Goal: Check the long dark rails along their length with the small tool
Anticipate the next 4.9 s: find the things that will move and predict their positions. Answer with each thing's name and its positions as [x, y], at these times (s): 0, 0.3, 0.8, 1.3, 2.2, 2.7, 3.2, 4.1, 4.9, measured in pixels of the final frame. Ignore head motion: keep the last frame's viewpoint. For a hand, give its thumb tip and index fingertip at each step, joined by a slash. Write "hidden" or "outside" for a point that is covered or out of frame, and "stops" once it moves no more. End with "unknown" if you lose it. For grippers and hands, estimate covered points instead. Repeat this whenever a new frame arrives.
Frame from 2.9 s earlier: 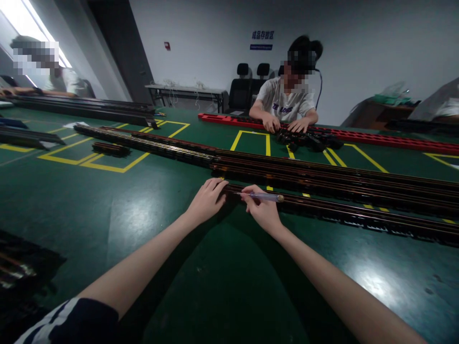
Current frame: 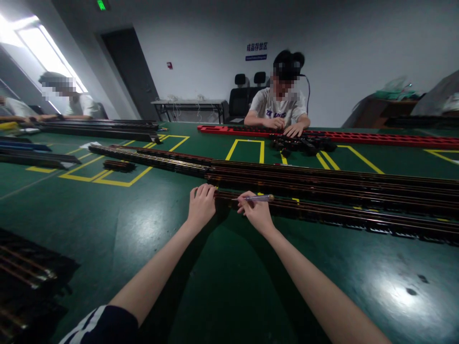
small purple pen-like tool: [257, 199] [262, 198] [266, 203] [270, 202] [271, 202] [275, 200] stops
left hand: [212, 196]/[218, 191] [217, 201]/[226, 190] [230, 200]/[233, 194] [228, 199]/[233, 194] [228, 199]/[233, 194] [228, 199]/[234, 194] [228, 199]/[233, 194] [227, 198]/[235, 193] [227, 200]/[237, 191]
right hand: [236, 197]/[238, 203] [242, 196]/[244, 204] [247, 200]/[247, 207] [248, 199]/[248, 206] [249, 199]/[250, 207] [253, 197]/[254, 208] stops

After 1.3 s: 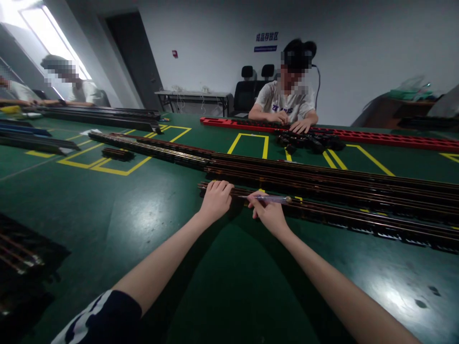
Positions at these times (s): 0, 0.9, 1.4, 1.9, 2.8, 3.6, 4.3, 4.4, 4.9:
small purple pen-like tool: [271, 199] [272, 199] [277, 197] [276, 196] [276, 196] [276, 197] [284, 194] stops
left hand: [228, 193]/[233, 189] [227, 194]/[233, 189] [227, 193]/[233, 189] [227, 194]/[233, 189] [226, 193]/[235, 188] [226, 194]/[237, 185] [236, 197]/[238, 187] stops
right hand: [248, 194]/[248, 202] [249, 195]/[249, 203] [253, 193]/[254, 204] [252, 193]/[253, 205] [252, 192]/[253, 204] [253, 193]/[254, 205] [260, 191]/[261, 206] stops

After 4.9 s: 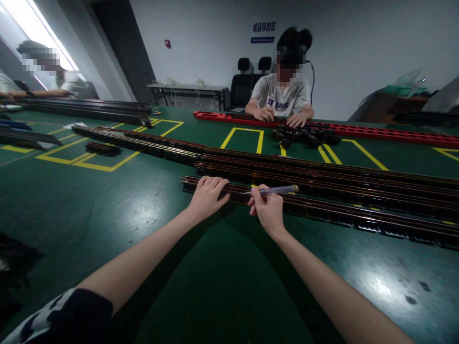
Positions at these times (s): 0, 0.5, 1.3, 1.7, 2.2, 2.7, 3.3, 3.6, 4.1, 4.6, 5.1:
left hand: [228, 193]/[228, 184] [228, 192]/[230, 183] [220, 190]/[230, 181] [215, 189]/[226, 180] [210, 188]/[224, 180] [224, 190]/[227, 180] [226, 192]/[226, 181] [226, 191]/[226, 181] [226, 192]/[226, 181] [226, 190]/[228, 180] [221, 189]/[230, 182]

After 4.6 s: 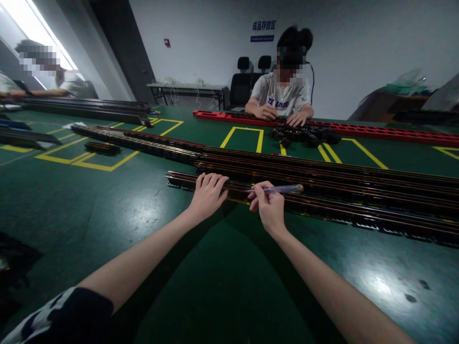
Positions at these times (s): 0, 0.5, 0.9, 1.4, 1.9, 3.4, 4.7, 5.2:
left hand: [225, 189]/[228, 179] [221, 189]/[230, 181] [214, 189]/[229, 180] [211, 187]/[225, 179] [225, 192]/[230, 178] [227, 190]/[230, 180] [225, 190]/[230, 181] [236, 191]/[235, 186]
right hand: [254, 184]/[252, 191] [251, 185]/[248, 192] [247, 186]/[245, 192] [253, 184]/[251, 192] [252, 186]/[250, 193] [256, 184]/[254, 192] [257, 186]/[256, 193] [260, 192]/[261, 197]

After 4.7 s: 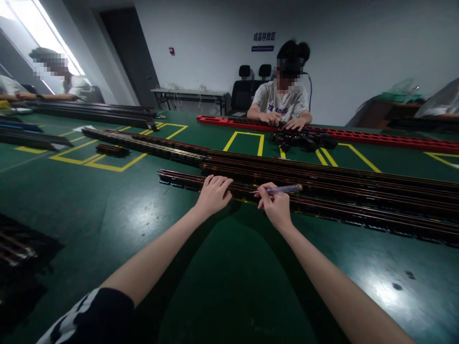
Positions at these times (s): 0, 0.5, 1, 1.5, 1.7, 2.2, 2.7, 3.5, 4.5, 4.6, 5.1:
small purple pen-like tool: [282, 189] [285, 192] [284, 200] [286, 197] [287, 197] [291, 196] stops
long dark rail with copper strips: [303, 204] [310, 206] stops
left hand: [229, 190]/[234, 181] [239, 191]/[238, 187] [242, 188]/[241, 183] [242, 187]/[245, 183] stops
right hand: [259, 186]/[258, 193] [262, 191]/[262, 197] [262, 195]/[261, 199] [264, 193]/[263, 199] [265, 194]/[263, 200] [267, 192]/[266, 201] [268, 192]/[268, 201] stops

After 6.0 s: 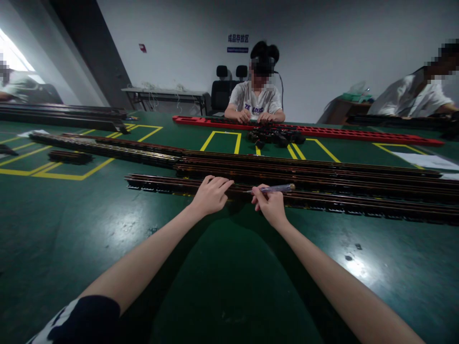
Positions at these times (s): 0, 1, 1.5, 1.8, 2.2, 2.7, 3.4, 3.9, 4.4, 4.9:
small purple pen-like tool: [275, 189] [280, 186] [280, 187] [280, 187] [281, 187] [285, 186] stops
left hand: [226, 192]/[234, 183] [232, 192]/[231, 183] stops
right hand: [252, 186]/[254, 199] [258, 184]/[260, 198] [257, 186]/[258, 194] [256, 186]/[258, 193] [256, 186]/[260, 198] [262, 183]/[264, 198] stops

